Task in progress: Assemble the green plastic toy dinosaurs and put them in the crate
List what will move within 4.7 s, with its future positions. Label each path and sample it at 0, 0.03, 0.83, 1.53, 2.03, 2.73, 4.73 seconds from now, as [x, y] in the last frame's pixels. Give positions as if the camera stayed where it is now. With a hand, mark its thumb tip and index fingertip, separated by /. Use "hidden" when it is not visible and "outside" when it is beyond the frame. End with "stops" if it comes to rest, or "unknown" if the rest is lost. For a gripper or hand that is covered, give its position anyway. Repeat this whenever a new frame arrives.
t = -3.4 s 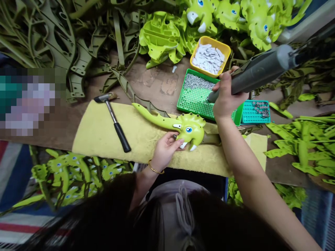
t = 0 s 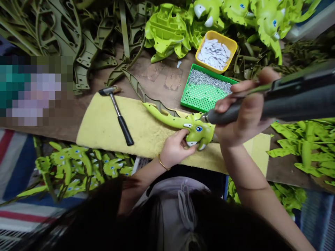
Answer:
grey electric screwdriver: [272, 102] [271, 105] [237, 121] [248, 63] [242, 65] [233, 106] [222, 116]
green dinosaur toy bow: [195, 128] [195, 129] [187, 126] [200, 128] [199, 129] [189, 128] [183, 127]
left hand: [197, 147]/[191, 137] [197, 147]/[192, 138] [168, 112]/[157, 109] [174, 117]/[164, 113] stops
right hand: [252, 96]/[267, 70] [245, 104]/[261, 76] [191, 126]/[202, 102] [219, 68]/[219, 66] [215, 69]/[218, 65] [186, 114]/[198, 88] [179, 122]/[187, 98]

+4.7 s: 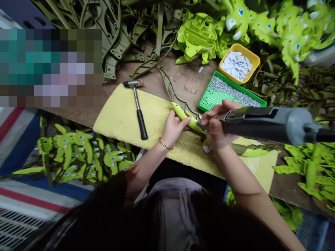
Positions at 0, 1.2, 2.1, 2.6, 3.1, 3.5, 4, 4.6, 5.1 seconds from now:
grey electric screwdriver: [254, 123] [253, 71] hidden [215, 79] [276, 62] outside [323, 176] stops
green dinosaur toy bow: [200, 129] [213, 136] [208, 135] [203, 135] [209, 140] [213, 138] [213, 136] [214, 137] [164, 161]
left hand: [193, 118]/[182, 113] [188, 112]/[179, 111] [187, 112]/[179, 111] [187, 111]/[178, 111] [180, 120]/[173, 119] [171, 93]/[170, 91] [175, 93]/[175, 93] [203, 139]/[201, 123] [126, 163]/[144, 158]
right hand: [208, 124]/[218, 103] [219, 78]/[224, 73] [236, 73]/[250, 54] [182, 90]/[189, 76] [214, 73]/[218, 62] outside [244, 69]/[241, 69] unknown

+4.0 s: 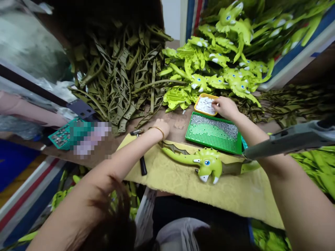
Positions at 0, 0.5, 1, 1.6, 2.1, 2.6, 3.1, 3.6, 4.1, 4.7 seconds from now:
green dinosaur toy bow: [207, 161] [205, 162] [160, 192] [140, 168] [141, 160] [145, 153] [113, 172] [111, 186] [120, 203] [105, 214]
black-handled hammer: [141, 153] [141, 153] [141, 153] [141, 153] [141, 153] [141, 153] [139, 155] [162, 143] [160, 170] [158, 157]
small white plastic piece: hidden hidden [244, 108] [154, 183] [149, 171] [146, 169] [124, 180] [122, 194] hidden hidden
left hand: [167, 132]/[168, 131] [195, 165]/[191, 151] [128, 198]/[142, 191] [141, 194]/[147, 194] [142, 179]/[148, 184] [143, 171]/[150, 179] [110, 194]/[120, 197] [108, 212]/[111, 218] [115, 223]/[100, 239] [96, 237]/[89, 248]

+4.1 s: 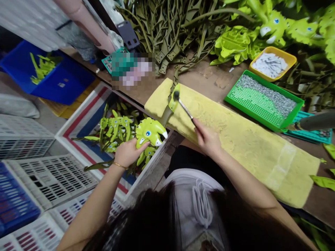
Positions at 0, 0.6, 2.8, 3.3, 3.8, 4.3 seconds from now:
green dinosaur toy bow: [150, 132] [141, 134] [152, 128] [146, 131] [141, 139] [119, 144]
black-handled hammer: [192, 117] [199, 100] [217, 99] [205, 91] [194, 108] [200, 111]
left hand: [147, 143]/[136, 149] [136, 144]/[130, 150] [151, 139]/[147, 144] [144, 141]/[139, 147] [136, 148]/[123, 152] [119, 154]/[121, 157]
right hand: [197, 130]/[193, 121] [202, 115]/[201, 102] [213, 118]/[218, 101] [205, 107]/[209, 93] [198, 120]/[196, 110] [201, 120]/[203, 111]

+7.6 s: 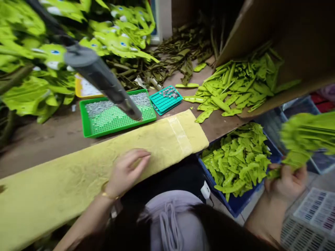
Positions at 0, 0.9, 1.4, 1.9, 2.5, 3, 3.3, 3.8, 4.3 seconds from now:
green dinosaur half shell: [306, 136] [152, 134] [151, 132] [148, 134] [149, 138] [146, 151] [145, 146] stops
small LED light module: hidden hidden [164, 93] [152, 123] [159, 131] [149, 157] [146, 152] [142, 148] [140, 147]
left hand: [149, 160]/[151, 157] [138, 134]/[140, 128] [138, 134]/[140, 128] [138, 133]/[141, 128] [140, 138]/[136, 131] [146, 129]/[145, 120] [153, 167]/[145, 155] [9, 121]/[11, 115] [33, 83]/[2, 81]
right hand: [272, 162]/[276, 150] [163, 108]/[165, 109] [164, 95]/[164, 96] [153, 123]/[154, 124] [164, 136]/[160, 130] [153, 147]/[156, 148] [152, 143]/[157, 141] [152, 145]/[152, 142] [151, 145]/[150, 142]

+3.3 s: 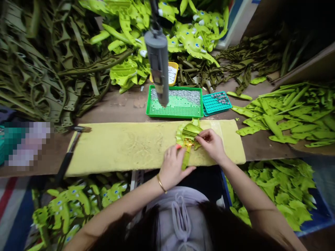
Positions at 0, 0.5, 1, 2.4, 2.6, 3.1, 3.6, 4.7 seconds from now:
green dinosaur half shell: [189, 137] [188, 136] [189, 136] [189, 136] [191, 135] [195, 132] [192, 132] [190, 136]
small LED light module: [188, 143] [184, 138] [183, 137] hidden hidden hidden hidden hidden
dark olive bow limb: hidden [89, 62] [88, 66] [117, 131] [145, 140] [154, 138] [155, 146] [157, 137]
left hand: [190, 159]/[186, 145] [116, 86]/[117, 82] [131, 64]/[115, 58] [135, 125]/[130, 112] [168, 139]/[165, 126] [185, 141]/[185, 131] [185, 144]/[185, 134] [184, 142]/[186, 133]
right hand: [197, 137]/[200, 137] [195, 139]/[195, 136] [195, 139]/[193, 136] [197, 143]/[196, 142] [197, 144]/[194, 143] [191, 155]/[188, 149] [192, 143]/[194, 144] [191, 137]/[188, 132]

